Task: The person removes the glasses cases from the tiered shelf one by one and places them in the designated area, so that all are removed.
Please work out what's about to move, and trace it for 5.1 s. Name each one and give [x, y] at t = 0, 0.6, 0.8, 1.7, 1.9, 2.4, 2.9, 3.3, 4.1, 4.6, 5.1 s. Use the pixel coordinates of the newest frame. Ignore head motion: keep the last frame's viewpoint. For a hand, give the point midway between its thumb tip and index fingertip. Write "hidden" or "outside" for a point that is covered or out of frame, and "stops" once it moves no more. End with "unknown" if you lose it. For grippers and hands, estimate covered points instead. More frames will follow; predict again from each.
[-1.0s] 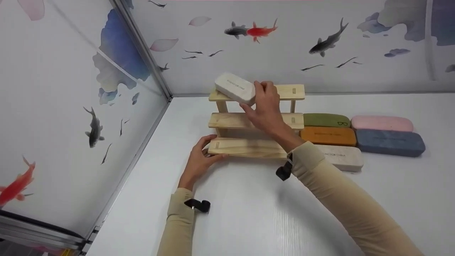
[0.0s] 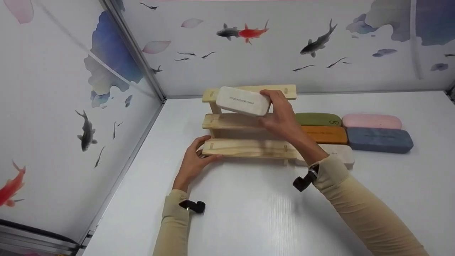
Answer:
white glasses case with lettering: [243, 101] [257, 112] [264, 116] [304, 125] [312, 126] [325, 129] [337, 131] [349, 136] [372, 142] [384, 150] [390, 154]
right hand: [263, 107] [277, 117] [284, 121] [323, 130] [332, 132] [345, 135] [359, 138] [368, 143] [394, 148] [404, 152] [408, 155]

